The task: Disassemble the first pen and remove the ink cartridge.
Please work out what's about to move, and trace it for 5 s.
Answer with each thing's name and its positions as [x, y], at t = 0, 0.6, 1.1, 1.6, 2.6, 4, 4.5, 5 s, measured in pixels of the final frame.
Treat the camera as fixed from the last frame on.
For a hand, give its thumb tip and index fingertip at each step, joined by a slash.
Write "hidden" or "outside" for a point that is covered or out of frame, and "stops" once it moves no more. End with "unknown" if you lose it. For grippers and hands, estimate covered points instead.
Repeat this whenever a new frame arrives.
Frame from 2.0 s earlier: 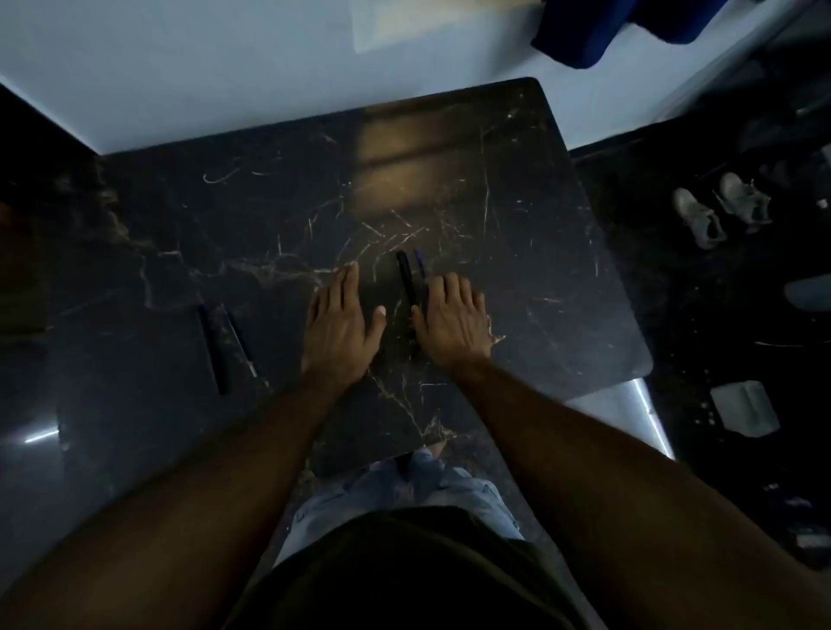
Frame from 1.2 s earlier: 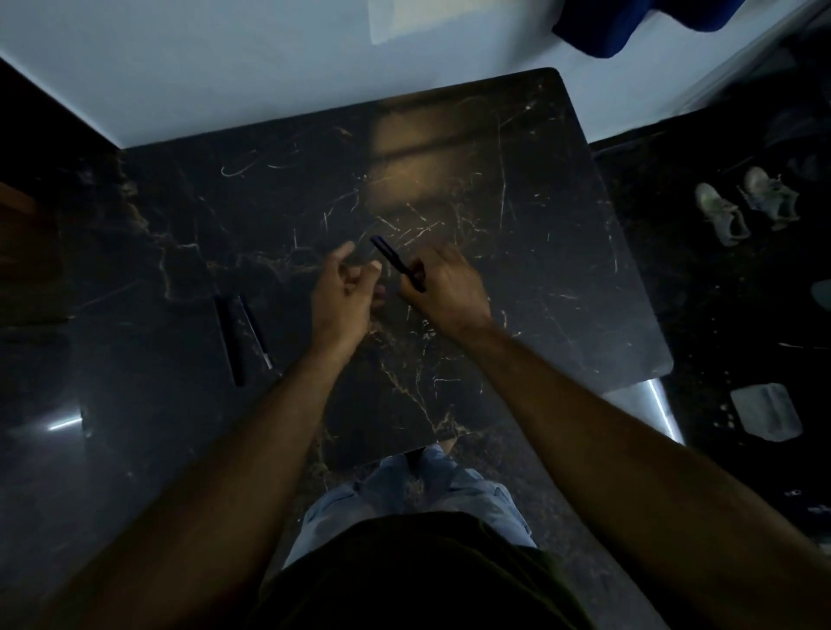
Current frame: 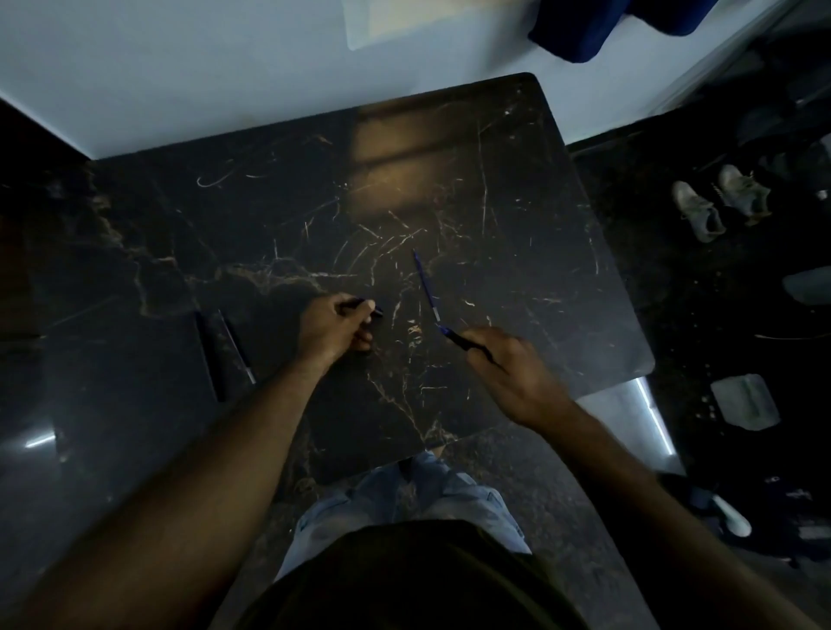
black pen barrel: [480, 351] [461, 338] [473, 300] [544, 265] [470, 279] [521, 239] [522, 222] [485, 232]
black and blue pen grip section: [453, 336] [416, 324] [412, 297] [449, 273] [343, 299] [400, 251] [376, 241] [368, 224]
left hand: [369, 304]/[367, 305] [353, 300]/[353, 293] [418, 301]/[428, 287] [455, 269]/[451, 289] [349, 275]/[352, 309] [389, 207]/[404, 281] [340, 191]/[375, 246] [388, 230]/[391, 217]
right hand: [471, 346]/[455, 349] [447, 336]/[447, 333] [474, 302]/[464, 300] [531, 266]/[521, 268] [445, 278]/[431, 274] [496, 243]/[477, 230] [498, 227]/[474, 212] [497, 222]/[446, 218]

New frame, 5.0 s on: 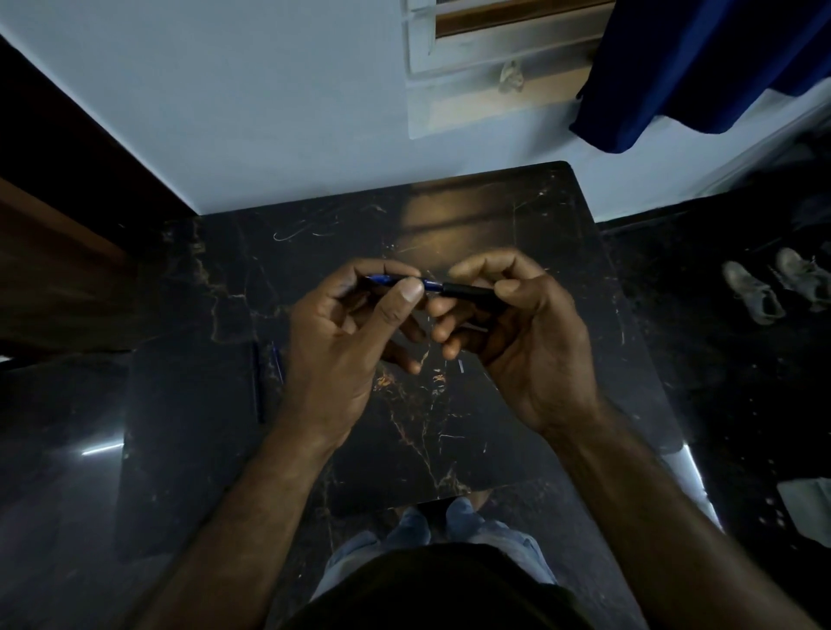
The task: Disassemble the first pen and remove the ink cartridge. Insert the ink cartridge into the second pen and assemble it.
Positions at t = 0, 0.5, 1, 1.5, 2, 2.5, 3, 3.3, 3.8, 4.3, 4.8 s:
black pen barrel: [483, 295] [512, 293] [565, 271] [577, 311] [569, 314] [576, 323] [575, 318] [569, 318] [537, 279] [558, 306] [574, 311]
black and blue pen grip section: [392, 282] [377, 276] [342, 259] [389, 326] [395, 328] [390, 324] [384, 335] [382, 342] stops
blue ink cartridge: [432, 287] [427, 282] [475, 263] [495, 304] [488, 307] [493, 315] [491, 312] [488, 312] [465, 248] [407, 331] [414, 337]
left hand: [407, 287]/[411, 278] [391, 282]/[393, 276] [344, 257]/[353, 258] [398, 324]/[379, 329] [404, 333]/[379, 338] [391, 329]/[379, 331] [379, 341]/[371, 339] [376, 336]/[366, 338] [423, 243]/[435, 234] [394, 307]/[389, 316] [403, 308]/[388, 321]
right hand: [495, 288]/[454, 281] [462, 294]/[446, 275] [506, 273]/[507, 260] [526, 312]/[525, 302] [520, 316]/[517, 304] [528, 322]/[524, 312] [526, 322]/[524, 311] [523, 321]/[520, 311] [491, 267]/[489, 260] [520, 296]/[512, 291] [535, 303]/[527, 296]

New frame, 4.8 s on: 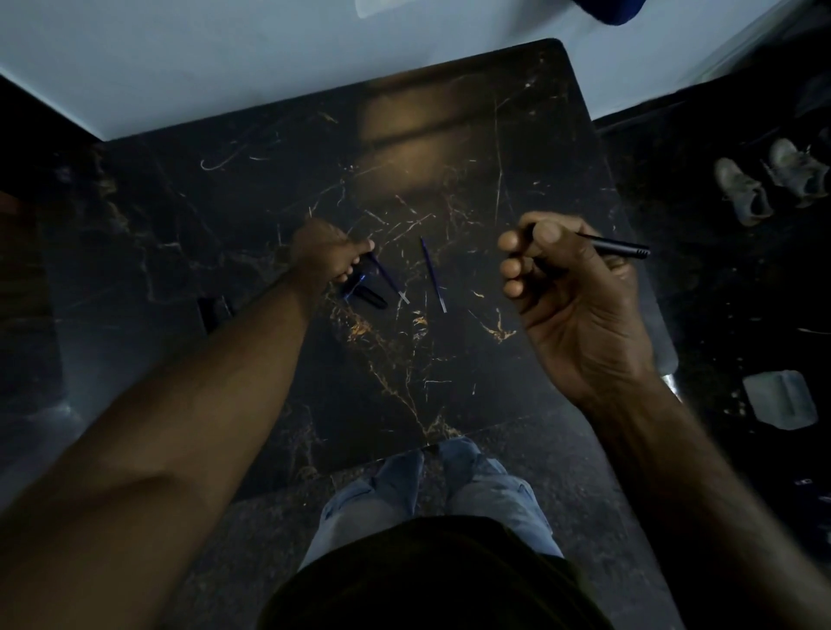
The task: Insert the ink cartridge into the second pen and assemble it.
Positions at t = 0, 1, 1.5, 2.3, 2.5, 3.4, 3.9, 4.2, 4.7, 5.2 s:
black pen barrel: [588, 243] [624, 256] [674, 207] [648, 153] [615, 150] [590, 175] [579, 196] [582, 195] [611, 142] [623, 146]
black and blue pen grip section: [353, 287] [353, 287] [353, 287] [353, 287] [353, 287] [353, 287] [352, 289] [335, 269] [354, 139] [384, 176]
blue ink cartridge: [432, 274] [442, 272] [775, 80] hidden hidden [579, 141] [517, 197] [508, 192] [496, 73] hidden
left hand: [372, 243]/[356, 261] [434, 260]/[423, 266] [492, 136]/[506, 144] [484, 156]/[489, 158] [507, 168]/[511, 174] [341, 322]/[333, 299] [355, 301]/[346, 292] [341, 278]/[337, 278] [376, 170]/[372, 133] [415, 197]/[408, 160]
right hand: [536, 235]/[525, 227] [589, 252]/[555, 250] [648, 194]/[625, 200] [602, 148]/[590, 139] [576, 147]/[555, 157] [561, 171]/[543, 182] [552, 194]/[535, 206] [552, 192]/[536, 203] [566, 132]/[554, 136] [573, 139]/[555, 142]

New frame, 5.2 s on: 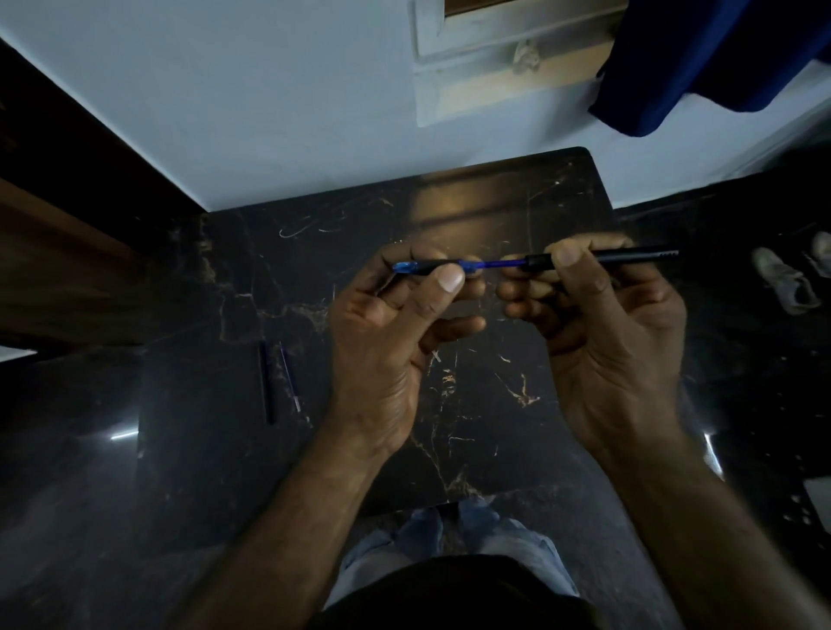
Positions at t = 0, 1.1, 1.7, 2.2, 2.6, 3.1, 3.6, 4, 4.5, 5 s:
black pen barrel: [601, 257] [542, 243] [520, 243] [531, 262] [465, 256] [382, 250] [383, 253] [479, 276] [531, 302] [523, 193]
black pen cap: [407, 353] [407, 353] [407, 353] [407, 353] [407, 353] [407, 353] [407, 353] [407, 353] [406, 321] [370, 246]
black and blue pen grip section: [431, 268] [411, 250] [387, 261] [414, 274] [379, 259] [337, 248] [350, 254] [450, 256] [476, 308] [442, 234]
left hand: [451, 282]/[448, 259] [428, 263]/[433, 243] [407, 271]/[406, 249] [434, 283]/[430, 261] [396, 268]/[395, 248] [355, 260]/[349, 231] [358, 263]/[360, 231] [400, 329]/[406, 309] [403, 327]/[406, 314] [365, 266]/[372, 231]
right hand: [565, 251]/[554, 250] [526, 231]/[501, 220] [509, 242]/[506, 235] [519, 229]/[516, 272] [481, 225]/[477, 264] [424, 229]/[433, 287] [430, 248]/[438, 254] [514, 278]/[518, 281] [568, 300]/[557, 300] [565, 199]/[551, 199]

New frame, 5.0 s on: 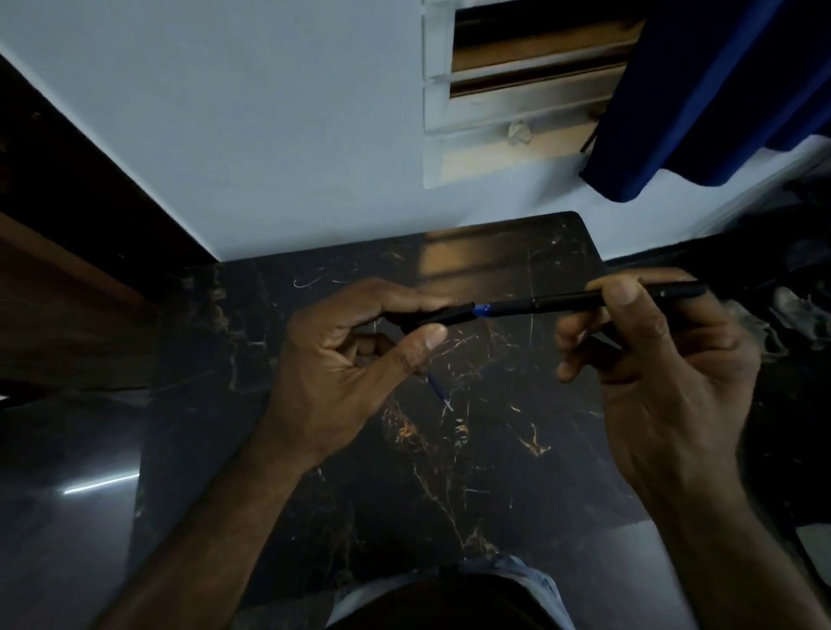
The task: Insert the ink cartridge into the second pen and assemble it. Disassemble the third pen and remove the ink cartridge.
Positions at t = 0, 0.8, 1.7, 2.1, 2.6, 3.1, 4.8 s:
black pen barrel: [619, 297] [524, 357] [402, 377] [402, 377] [402, 377] [402, 377] hidden
black pen cap: [439, 317] [458, 345] [396, 351] [396, 351] [396, 351] [396, 351] hidden
black pen barrel: hidden hidden [278, 446] [276, 388] [289, 347] [312, 393] [255, 289]
black pen cap: hidden hidden [268, 400] [225, 366] [186, 300] [265, 407] [253, 408]
black and blue pen grip section: hidden hidden hidden hidden [231, 321] [247, 368] [129, 300]
left hand: [431, 334]/[437, 302] [419, 350]/[415, 324] [283, 393]/[268, 399] [226, 364]/[223, 356] [176, 301]/[179, 290] [266, 402]/[262, 393] [123, 272]/[130, 326]
right hand: [622, 288]/[603, 284] [505, 364]/[502, 363] [416, 405]/[422, 389] [242, 382]/[249, 387] [229, 327]/[247, 344] [263, 388]/[257, 369] [171, 297]/[181, 284]

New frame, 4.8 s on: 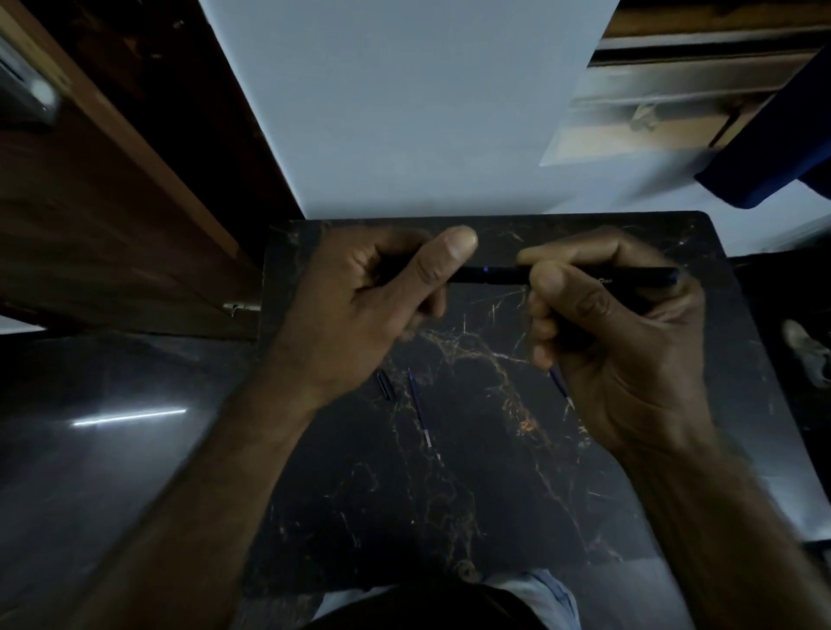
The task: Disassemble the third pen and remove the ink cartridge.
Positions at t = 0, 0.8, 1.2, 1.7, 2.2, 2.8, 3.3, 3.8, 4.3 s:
black pen barrel: [584, 277] [543, 301] [551, 306] [600, 291] [575, 302] [585, 301] [591, 317] [608, 318] [607, 329]
black and blue pen grip section: [457, 274] [433, 295] [414, 291] [359, 273] [378, 357] hidden hidden [337, 364] [378, 350]
blue ink cartridge: hidden hidden hidden [466, 284] [459, 299] [364, 396] [381, 391] stops
left hand: [456, 239]/[435, 303] [407, 259]/[430, 261] [432, 288]/[451, 276] [359, 246]/[404, 284] [426, 325]/[446, 294] [342, 359]/[346, 376] [364, 361]/[355, 377] [330, 357]/[352, 343] [387, 352]/[389, 345]
right hand: [543, 280]/[533, 264] [516, 301]/[497, 280] [528, 304]/[501, 281] [583, 282]/[553, 272] [555, 291]/[541, 294] [570, 288]/[555, 294] [575, 307]/[563, 315] [591, 309]/[577, 316] [588, 318]/[574, 326]

